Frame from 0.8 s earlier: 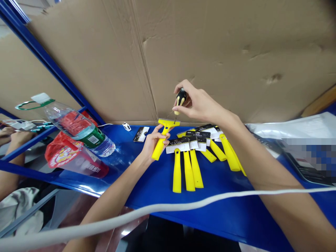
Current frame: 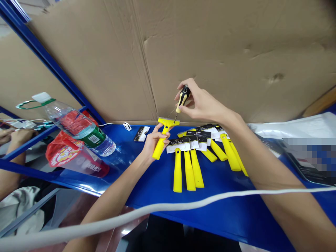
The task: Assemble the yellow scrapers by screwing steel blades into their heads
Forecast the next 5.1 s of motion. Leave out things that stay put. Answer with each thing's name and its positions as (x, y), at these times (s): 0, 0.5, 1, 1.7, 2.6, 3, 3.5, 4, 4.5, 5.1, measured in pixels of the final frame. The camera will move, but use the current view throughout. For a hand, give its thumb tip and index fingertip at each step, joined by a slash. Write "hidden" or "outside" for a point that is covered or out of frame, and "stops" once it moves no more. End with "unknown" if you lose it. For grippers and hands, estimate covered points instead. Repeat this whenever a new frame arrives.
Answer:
yellow scraper: (163, 138) (162, 137) (162, 137) (161, 137) (162, 137) (162, 137) (159, 135) (155, 130) (163, 135) (169, 132)
left hand: (166, 138)/(161, 124) (165, 138)/(161, 124) (166, 138)/(161, 124) (165, 138)/(160, 124) (166, 138)/(160, 124) (166, 138)/(161, 124) (164, 136)/(157, 121) (159, 133)/(154, 113) (165, 140)/(163, 117) (173, 137)/(171, 122)
right hand: (177, 112)/(175, 92) (175, 111)/(173, 94) (178, 109)/(176, 96) (175, 107)/(184, 100) (177, 110)/(185, 103) (176, 110)/(185, 102) (177, 110)/(190, 105) (185, 105)/(189, 105) (175, 115)/(192, 115) (181, 113)/(201, 110)

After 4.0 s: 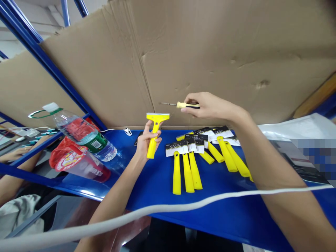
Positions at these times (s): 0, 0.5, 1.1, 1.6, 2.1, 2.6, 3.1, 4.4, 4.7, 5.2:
black and yellow screwdriver: (182, 105) (177, 112) (181, 108) (181, 111) (186, 105) (194, 94) (193, 91) (193, 93) (199, 94) (187, 108)
yellow scraper: (154, 134) (161, 138) (167, 135) (169, 136) (177, 122) (180, 113) (175, 110) (183, 121) (187, 126) (184, 143)
black and white card sleeve: (138, 141) (138, 141) (138, 141) (138, 141) (138, 141) (150, 135) (162, 129) (182, 140) (185, 144) (186, 137)
left hand: (158, 136)/(153, 118) (164, 143)/(161, 122) (170, 141)/(169, 126) (173, 142)/(171, 131) (158, 133)/(152, 126) (148, 139)/(147, 129) (157, 134)/(160, 134) (167, 139)/(172, 140) (171, 143)/(179, 143) (174, 144)/(181, 143)
right hand: (181, 111)/(184, 110) (172, 120)/(188, 120) (177, 118)/(195, 114) (180, 121)/(187, 120) (186, 113)/(190, 114) (192, 103)/(198, 105) (185, 100)/(197, 101) (188, 103)/(194, 106) (192, 105)/(205, 108) (184, 119)/(193, 121)

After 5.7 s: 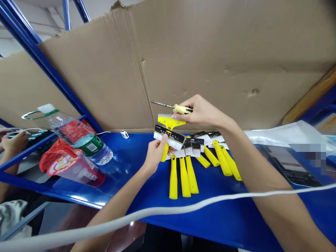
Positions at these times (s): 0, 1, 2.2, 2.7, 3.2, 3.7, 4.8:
black and yellow screwdriver: (177, 109) (166, 119) (170, 114) (172, 117) (220, 135) (213, 145) (202, 159)
yellow scraper: (167, 139) (160, 163) (165, 148) (156, 149) (163, 159) (163, 161) (142, 153)
black and white card sleeve: (169, 137) (155, 136) (165, 129) (157, 128) (166, 139) (162, 140) (140, 143)
yellow scraper: (173, 175) (173, 175) (173, 175) (173, 175) (173, 175) (173, 175) (153, 156)
yellow scraper: (184, 175) (184, 175) (184, 175) (184, 175) (184, 175) (184, 175) (158, 160)
left hand: (168, 134)/(172, 146) (159, 146)/(153, 152) (173, 143)/(169, 131) (160, 131)/(156, 131) (168, 143)/(161, 139) (167, 146)/(153, 133) (163, 164)/(163, 152)
right hand: (174, 117)/(187, 120) (165, 135)/(154, 128) (163, 120)/(174, 127) (164, 125)/(179, 126) (217, 138)/(215, 138) (211, 146)/(210, 146) (204, 162)/(197, 147)

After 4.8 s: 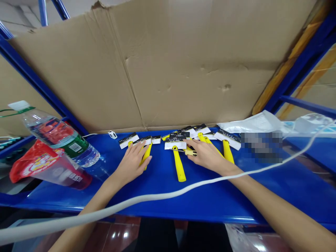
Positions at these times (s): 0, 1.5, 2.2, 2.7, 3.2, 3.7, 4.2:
black and yellow screwdriver: (189, 150) (207, 134) (189, 158) (212, 132) (211, 144) (175, 149) (202, 130)
yellow scraper: (130, 148) (127, 151) (127, 151) (127, 151) (127, 151) (119, 147) (119, 149)
black and white card sleeve: (129, 141) (126, 141) (126, 141) (126, 141) (126, 141) (122, 139) (123, 137)
yellow scraper: (142, 150) (137, 160) (137, 160) (137, 160) (137, 160) (126, 151) (124, 154)
yellow scraper: (146, 153) (144, 156) (144, 156) (144, 156) (144, 156) (132, 150) (133, 149)
yellow scraper: (178, 162) (153, 164) (153, 160) (153, 160) (153, 160) (140, 153) (141, 152)
yellow scraper: (189, 150) (189, 150) (183, 147) (183, 151) (183, 151) (154, 148) (152, 146)
yellow scraper: (167, 137) (189, 129) (192, 144) (192, 144) (192, 144) (159, 146) (158, 144)
yellow scraper: (196, 146) (196, 146) (196, 146) (196, 146) (200, 148) (166, 145) (164, 141)
yellow scraper: (202, 139) (202, 139) (202, 139) (202, 139) (208, 153) (171, 151) (169, 143)
yellow scraper: (210, 142) (210, 142) (210, 142) (210, 142) (216, 158) (176, 158) (175, 152)
left hand: (152, 158)/(151, 147) (170, 149)/(169, 147) (164, 138)/(173, 138) (155, 140)/(156, 136) (148, 171)/(150, 156) (137, 165)/(135, 150) (185, 168)/(185, 154)
right hand: (190, 153)/(184, 140) (204, 137)/(202, 127) (192, 159)/(191, 156) (205, 133)/(207, 139) (206, 146)/(203, 140) (171, 151)/(170, 143) (196, 131)/(199, 132)

